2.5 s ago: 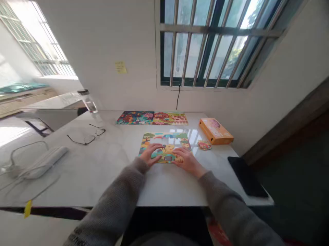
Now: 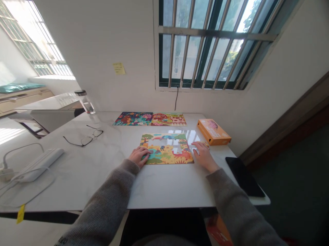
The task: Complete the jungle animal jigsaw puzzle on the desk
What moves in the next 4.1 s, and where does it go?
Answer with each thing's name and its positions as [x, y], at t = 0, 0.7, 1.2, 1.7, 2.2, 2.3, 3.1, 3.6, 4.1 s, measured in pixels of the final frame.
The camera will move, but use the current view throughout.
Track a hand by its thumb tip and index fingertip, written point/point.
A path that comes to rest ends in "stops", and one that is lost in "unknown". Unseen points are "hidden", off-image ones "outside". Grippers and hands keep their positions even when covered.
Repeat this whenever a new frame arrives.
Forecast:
red lion puzzle piece: [202, 146] [200, 147] [202, 147] [199, 148] [197, 149] [198, 149] [173, 159] [173, 157] [177, 151]
left hand: [148, 155]/[151, 154] [148, 155]/[150, 154] [148, 155]/[151, 154] [148, 155]/[151, 154] [148, 155]/[151, 154] [148, 155]/[151, 154] [169, 165]/[170, 156] [170, 160]/[170, 156] [169, 151]/[172, 150]
right hand: [194, 149]/[190, 145] [199, 149]/[200, 146] [201, 151]/[201, 147] [202, 148]/[200, 145] [198, 152]/[195, 148] [199, 152]/[195, 148] [175, 163]/[172, 157] [177, 161]/[175, 154] [181, 153]/[180, 149]

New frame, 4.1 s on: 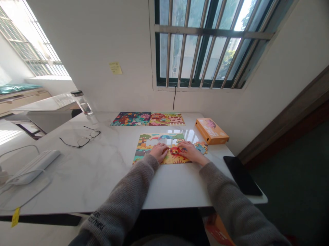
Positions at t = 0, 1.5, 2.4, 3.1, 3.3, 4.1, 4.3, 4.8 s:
blue and orange puzzle piece: [201, 148] [201, 148] [201, 148] [176, 151] stops
left hand: [167, 150]/[170, 150] [171, 157]/[175, 152] [169, 156]/[172, 153] [174, 152]/[171, 149] [173, 151]/[171, 149] [173, 152]/[173, 150] [172, 150]/[171, 147] [174, 157]/[173, 148]
right hand: [179, 152]/[178, 149] [182, 153]/[177, 150] [202, 152]/[202, 145] [177, 155]/[176, 144] [177, 156]/[176, 145] [178, 155]/[175, 151] [180, 152]/[179, 149] [181, 152]/[180, 148]

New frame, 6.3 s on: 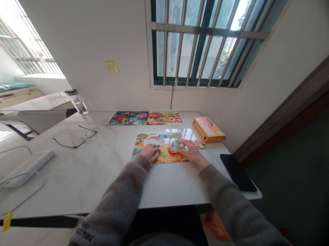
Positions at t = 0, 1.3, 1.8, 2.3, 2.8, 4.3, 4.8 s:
orange and yellow puzzle piece: [200, 144] [200, 144] [200, 144] [200, 144] [200, 144] [195, 145] [176, 152]
left hand: [159, 153]/[160, 153] [170, 152]/[172, 145] [174, 152]/[175, 145] [173, 151]/[174, 144] [173, 150]/[173, 143] [168, 153]/[171, 149] [172, 158]/[174, 149]
right hand: [179, 150]/[178, 144] [179, 143]/[174, 142] [179, 145]/[174, 142] [176, 145]/[172, 142] [178, 145]/[173, 142] [193, 149]/[193, 143] [180, 155]/[177, 145]

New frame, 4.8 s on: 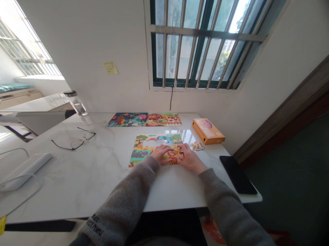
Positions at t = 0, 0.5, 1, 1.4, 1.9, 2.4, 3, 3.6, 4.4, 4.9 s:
orange and yellow puzzle piece: [175, 154] [174, 155] [173, 152] [174, 154] [173, 152] [174, 153] [168, 152] [148, 145] stops
left hand: [172, 160]/[174, 151] [174, 163]/[175, 152] [174, 157]/[172, 150] [174, 153]/[171, 152] [171, 158]/[172, 147] [169, 158]/[169, 152] [155, 149]/[157, 146] [138, 147]/[142, 146] [141, 150]/[144, 144] [143, 151]/[146, 146]
right hand: [179, 157]/[176, 147] [177, 159]/[175, 148] [178, 151]/[179, 147] [177, 152]/[176, 147] [178, 151]/[177, 147] [175, 158]/[175, 148] [172, 158]/[171, 150] [150, 148]/[149, 144] [148, 147]/[146, 144] [149, 147]/[147, 145]

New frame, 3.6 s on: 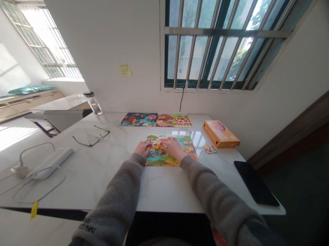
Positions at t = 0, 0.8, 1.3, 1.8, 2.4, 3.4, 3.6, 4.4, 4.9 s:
yellow patterned puzzle piece: [209, 149] [209, 149] [209, 149] [209, 149] [209, 149] [177, 155] [174, 159] [171, 151] [164, 146]
left hand: [149, 147]/[152, 146] [151, 150]/[155, 145] [153, 151]/[156, 146] [155, 152]/[157, 147] [158, 153]/[160, 150] [168, 160]/[170, 151] [170, 163]/[173, 155] [160, 152]/[161, 144] [160, 150]/[162, 146]
right hand: [161, 149]/[160, 144] [158, 147]/[157, 144] [160, 147]/[157, 146] [172, 155]/[168, 149] [208, 150]/[208, 149] [184, 158]/[181, 150] [180, 162]/[176, 153] [176, 154]/[173, 149] [168, 146]/[165, 144]

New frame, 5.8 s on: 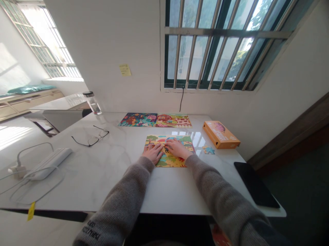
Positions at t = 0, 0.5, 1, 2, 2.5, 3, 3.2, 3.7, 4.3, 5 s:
light blue puzzle piece: [208, 150] [208, 150] [209, 150] [208, 152] [192, 152] [174, 154] [172, 154] [175, 151] [174, 154] [173, 144]
left hand: [163, 153]/[164, 147] [163, 155]/[166, 150] [164, 157]/[166, 152] [163, 157]/[166, 152] [168, 155]/[170, 153] [172, 155]/[168, 155] [170, 152]/[169, 152] [172, 160]/[172, 149] [170, 161]/[171, 153] [165, 158]/[166, 151]
right hand: [167, 147]/[165, 145] [177, 150]/[172, 147] [208, 149]/[205, 145] [204, 155]/[206, 151] [193, 148]/[192, 148] [178, 154]/[177, 146] [175, 157]/[173, 149] [178, 154]/[177, 145] [177, 161]/[174, 153] [176, 148]/[174, 144]

